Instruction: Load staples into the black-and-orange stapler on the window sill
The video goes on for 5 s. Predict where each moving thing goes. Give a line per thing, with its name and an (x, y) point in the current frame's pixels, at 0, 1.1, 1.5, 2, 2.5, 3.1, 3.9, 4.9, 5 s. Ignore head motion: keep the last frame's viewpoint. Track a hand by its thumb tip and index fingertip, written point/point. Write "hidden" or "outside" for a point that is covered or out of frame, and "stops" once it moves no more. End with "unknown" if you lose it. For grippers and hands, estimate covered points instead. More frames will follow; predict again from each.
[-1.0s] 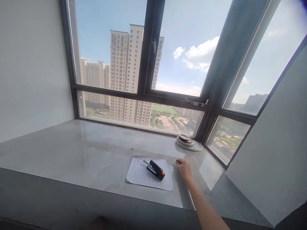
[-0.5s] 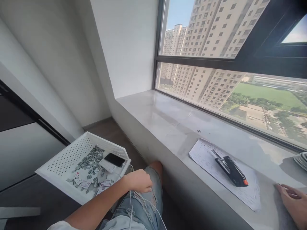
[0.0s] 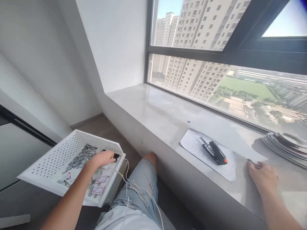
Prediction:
black-and-orange stapler: (215, 153) (215, 153) (215, 153) (215, 153) (215, 153) (215, 153) (215, 153) (218, 145) (218, 144)
small staple strip: (189, 121) (191, 118) (192, 117) (201, 119) (208, 138) (208, 138) (207, 138) hidden hidden
left hand: (117, 158)/(112, 161) (189, 119)/(192, 121) (191, 117)/(192, 118) (204, 121)/(201, 120) (208, 140)/(210, 139) (207, 141)/(209, 139) (206, 138)/(205, 138) (202, 138)/(204, 135) (202, 138)/(207, 134)

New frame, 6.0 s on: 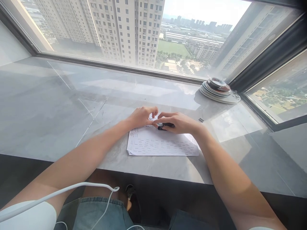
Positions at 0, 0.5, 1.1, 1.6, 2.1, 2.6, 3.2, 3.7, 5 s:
black-and-orange stapler: (167, 127) (166, 125) (166, 125) (167, 125) (167, 125) (176, 135) (204, 155) (142, 133) (142, 133)
handwritten paper sheets: (163, 138) (163, 138) (163, 138) (163, 138) (163, 138) (170, 141) (196, 150) (197, 149) (141, 136)
left hand: (159, 126)/(155, 117) (156, 123)/(152, 115) (157, 120)/(154, 114) (157, 115)/(153, 115) (146, 95)/(138, 110) (142, 93)/(136, 107) (139, 90)/(140, 107) (140, 90)/(140, 107) (118, 82)/(123, 97)
right hand: (164, 127)/(154, 125) (166, 127)/(156, 124) (164, 133)/(160, 126) (165, 130)/(159, 124) (165, 129)/(160, 125) (176, 137)/(173, 133) (206, 144)/(198, 139) (212, 127)/(210, 125) (151, 116)/(143, 110)

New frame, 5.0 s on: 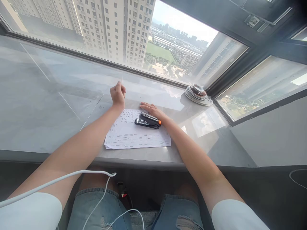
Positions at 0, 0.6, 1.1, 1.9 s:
left hand: (120, 79)/(123, 93) (126, 81)/(126, 94) (124, 80)/(125, 95) (144, 93)/(139, 103)
right hand: (146, 112)/(139, 107) (141, 110)/(133, 103) (150, 111)/(145, 102) (177, 108)/(181, 112)

